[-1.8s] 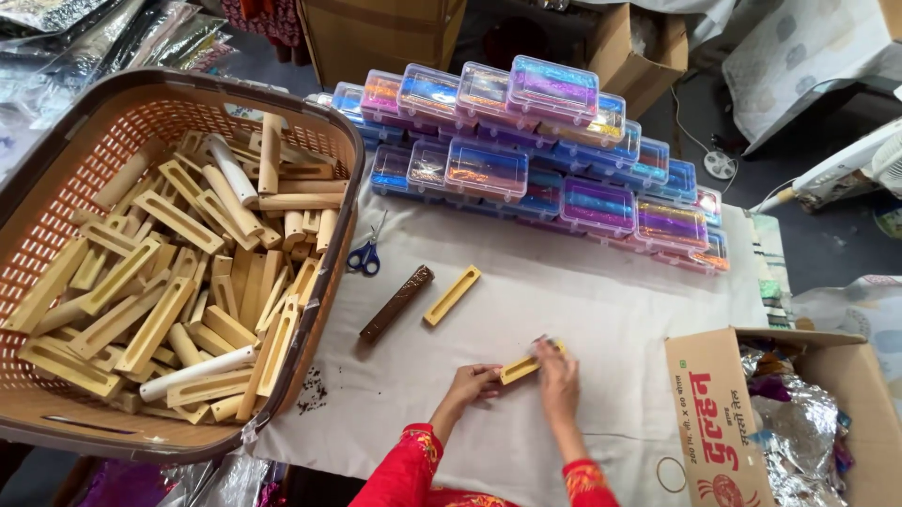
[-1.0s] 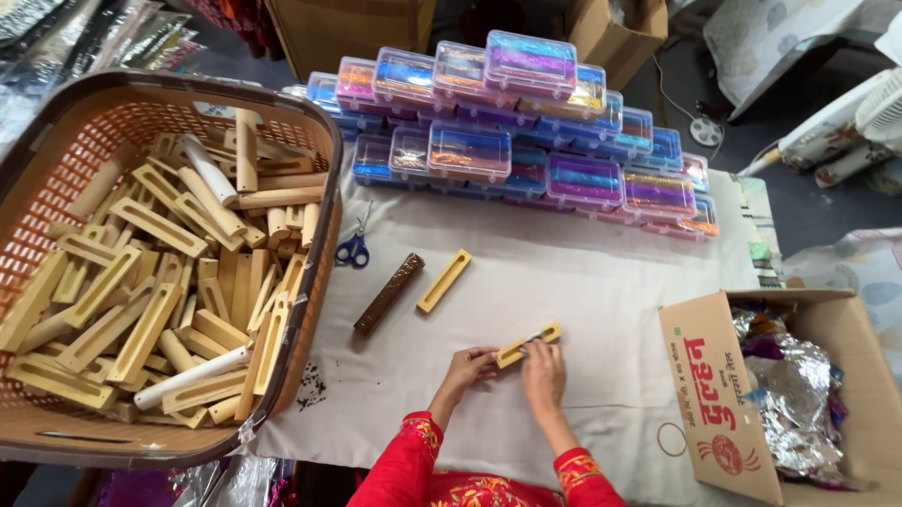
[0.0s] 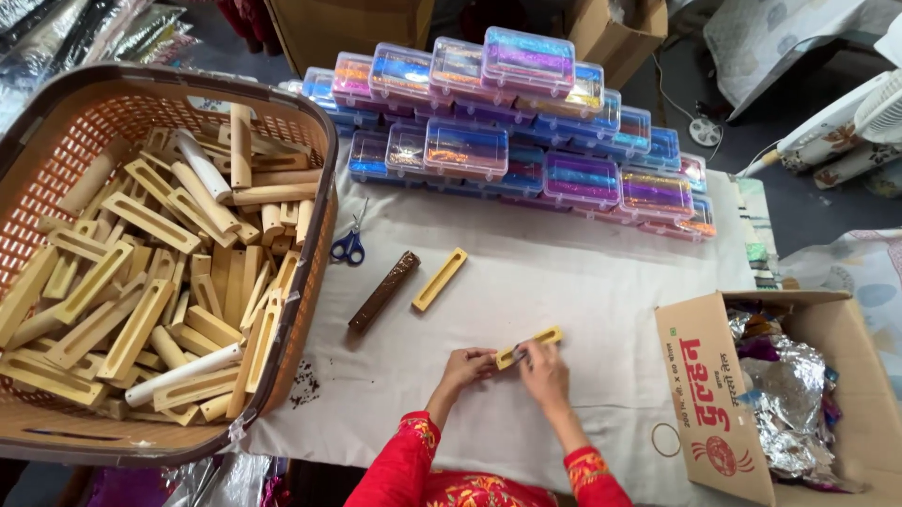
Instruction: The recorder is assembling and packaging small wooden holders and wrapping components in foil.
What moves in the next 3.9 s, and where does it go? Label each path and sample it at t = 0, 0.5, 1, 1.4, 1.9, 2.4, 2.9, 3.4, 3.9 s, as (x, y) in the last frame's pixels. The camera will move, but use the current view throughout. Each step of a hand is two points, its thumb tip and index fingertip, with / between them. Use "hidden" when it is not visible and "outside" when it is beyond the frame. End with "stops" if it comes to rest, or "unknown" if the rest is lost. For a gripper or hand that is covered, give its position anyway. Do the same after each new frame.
slotted wooden holder: (528, 348) (528, 344) (529, 349) (526, 355) (525, 358) (511, 354) (521, 352) (501, 354) (502, 349)
crumpled multicoloured rag: (524, 353) (504, 352) (501, 354) (538, 354) (534, 357) (547, 391) (554, 379) (530, 338) (532, 330)
left hand: (493, 356)/(496, 354) (489, 357)/(492, 356) (490, 353)/(495, 352) (491, 359)/(492, 357) (489, 368)/(492, 366) (483, 371)/(481, 356) (498, 369)/(498, 359) (475, 357)/(484, 357) (475, 356)/(484, 353)
right hand: (524, 356)/(523, 348) (518, 377)/(504, 348) (513, 385)/(499, 350) (539, 359)/(534, 344) (536, 367)/(531, 356) (549, 406)/(547, 386) (558, 400)/(554, 382) (534, 360)/(525, 336) (536, 351)/(530, 331)

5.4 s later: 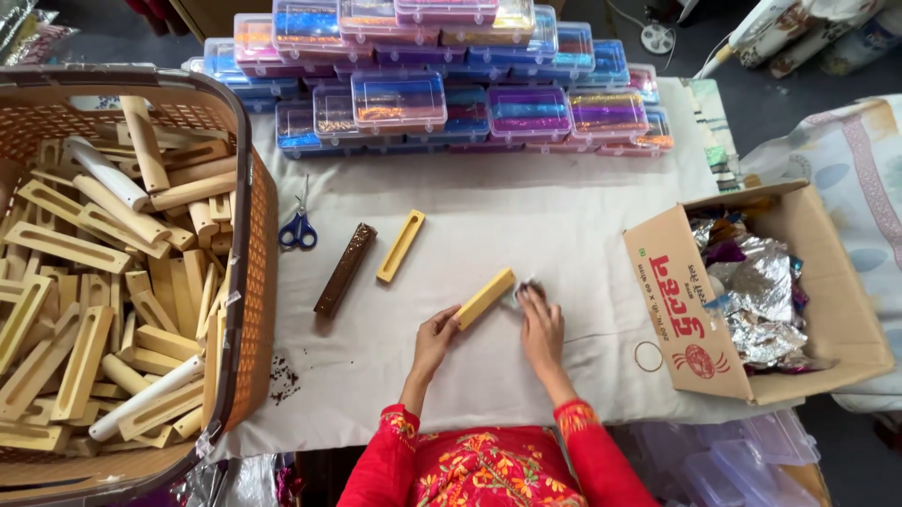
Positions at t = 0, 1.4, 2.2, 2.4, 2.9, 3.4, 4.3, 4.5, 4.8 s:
slotted wooden holder: (483, 299) (502, 306) stops
crumpled multicoloured rag: (524, 290) (473, 318) (518, 299) (494, 314) (502, 297) (512, 283) (509, 296) (513, 289) (487, 311)
right hand: (526, 316)/(520, 292) (491, 344)/(475, 324) (525, 306)/(520, 297) (499, 324)/(495, 315) (508, 314)/(502, 297) (521, 317)/(503, 287) (524, 323)/(503, 296) (520, 320)/(502, 293) (510, 337)/(486, 319)

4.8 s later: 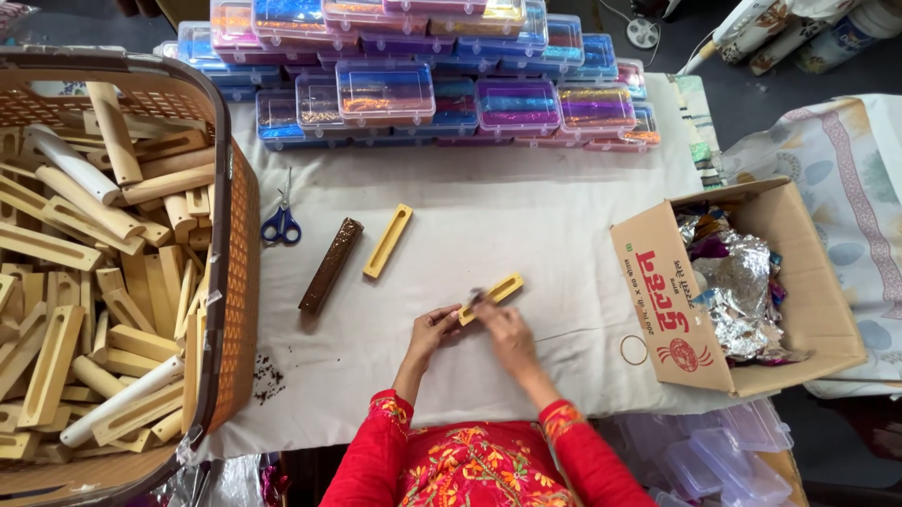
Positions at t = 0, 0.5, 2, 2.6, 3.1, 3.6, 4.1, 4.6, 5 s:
crumpled multicoloured rag: (478, 300) (467, 314) (465, 306) (527, 300) (489, 298) (492, 286) (513, 278) (522, 314) (468, 317)
left hand: (455, 312)/(459, 306) (454, 311)/(459, 307) (454, 313)/(459, 309) (447, 311)/(449, 295) (458, 315)/(457, 303) (453, 312)/(458, 303) (453, 308)/(455, 302) (450, 320)/(441, 296) (455, 316)/(462, 314)
right hand: (500, 325)/(476, 308) (478, 322)/(471, 308) (482, 337)/(461, 308) (533, 328)/(528, 302) (489, 317)/(487, 301) (502, 307)/(487, 286) (521, 283)/(514, 262) (529, 332)/(526, 314) (487, 333)/(471, 311)

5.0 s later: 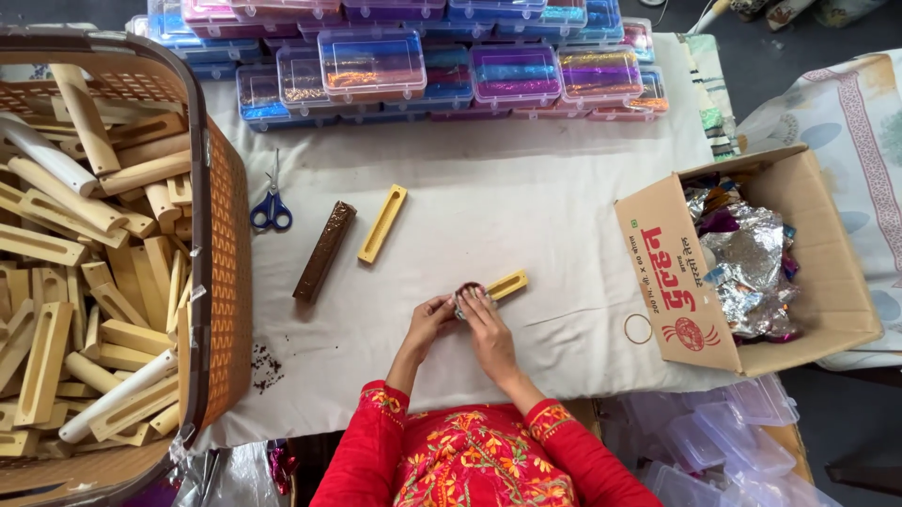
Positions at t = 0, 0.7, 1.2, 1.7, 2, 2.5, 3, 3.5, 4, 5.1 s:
slotted wooden holder: (493, 292) (487, 287) (488, 289) (493, 289) (484, 277) (475, 287) (483, 283) (477, 285) (489, 292) (490, 291)
crumpled multicoloured rag: (465, 300) (497, 282) (478, 298) (464, 306) (519, 268) (501, 270) (494, 278) (535, 287) (491, 295) (516, 289)
left hand: (452, 299)/(460, 297) (450, 298)/(452, 288) (448, 295)/(452, 288) (452, 296)/(454, 288) (456, 291)/(457, 280) (453, 305)/(446, 287) (454, 306)/(448, 291) (437, 304)/(442, 287) (463, 316)/(449, 280) (465, 315)/(449, 283)
right hand: (486, 316)/(468, 294) (514, 304)/(498, 286) (491, 306)/(483, 292) (483, 315)/(472, 301) (529, 281)/(522, 264) (509, 292)/(490, 266) (512, 306)/(490, 277) (538, 305)/(539, 281) (506, 316)/(487, 296) (492, 302)/(490, 291)

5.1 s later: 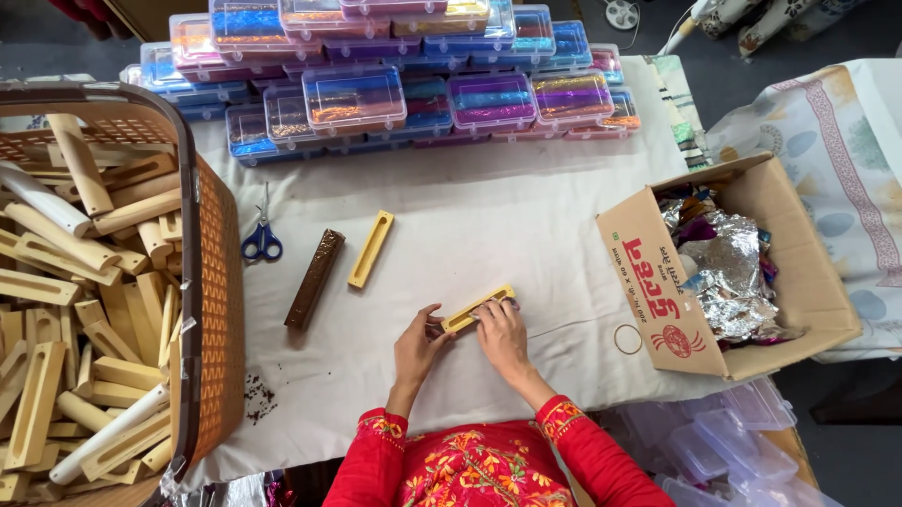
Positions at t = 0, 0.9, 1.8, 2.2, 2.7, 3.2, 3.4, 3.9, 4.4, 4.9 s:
slotted wooden holder: (478, 310) (479, 309) (566, 250) stops
slotted wooden holder: (371, 249) (371, 249) (373, 245) (376, 253) (473, 308) (476, 308) (476, 308) (476, 318) (468, 304) (468, 310)
crumpled multicoloured rag: (502, 306) (472, 324) (544, 321) (548, 320) (482, 330) (484, 308) (504, 296) (504, 300) (492, 280) (488, 282)
left hand: (454, 335)/(437, 305) (451, 334)/(438, 305) (381, 291)/(369, 272) (374, 291)/(361, 275) (451, 338)/(430, 301) (452, 338)/(430, 295) (454, 338)/(431, 294) (458, 338)/(452, 310) (436, 313)/(443, 314) (456, 329)/(447, 317)
right hand: (480, 321)/(477, 310) (479, 331)/(468, 318) (526, 335)/(536, 317) (536, 330)/(537, 316) (481, 333)/(477, 324) (483, 318)/(478, 309) (491, 305)/(488, 298) (501, 297)/(498, 291) (505, 299)/(489, 272) (498, 301)/(484, 276)

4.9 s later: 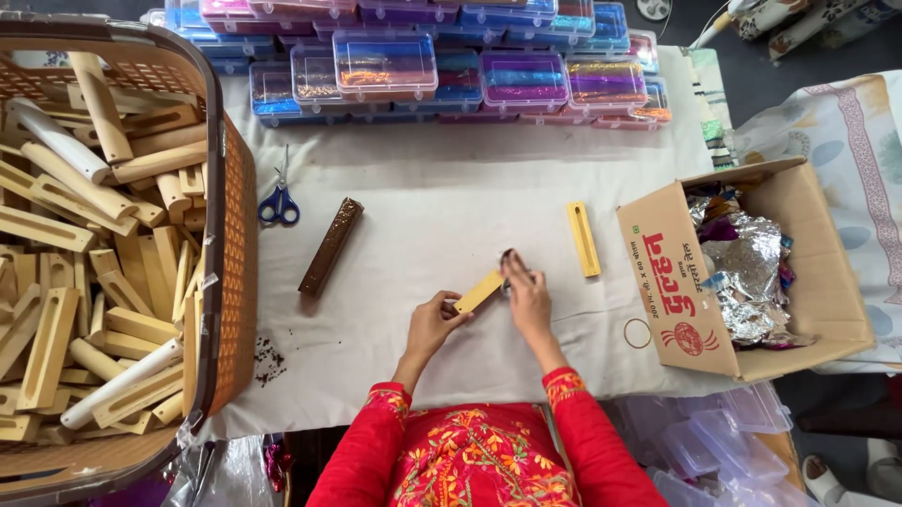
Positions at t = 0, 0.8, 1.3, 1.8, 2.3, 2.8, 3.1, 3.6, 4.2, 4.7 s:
slotted wooden holder: (584, 239) (584, 239) (584, 239) (584, 239) (586, 235) (547, 272) (543, 266) (547, 273) (526, 265) (517, 253)
crumpled multicoloured rag: (507, 265) (499, 276) (455, 299) (530, 283) (611, 286) stops
left hand: (469, 310)/(459, 297) (443, 288)/(451, 308) (445, 289)/(450, 305) (445, 289)/(449, 301) (452, 307)/(422, 277) (440, 303)/(432, 285) stops
right hand: (513, 285)/(501, 259) (503, 300)/(496, 273) (471, 303)/(465, 296) (547, 277)/(544, 270) (576, 255)/(602, 232) (572, 291)/(567, 273) (537, 285)/(552, 259) (561, 279)/(557, 259) (529, 268)/(535, 248) (526, 270)/(538, 249)

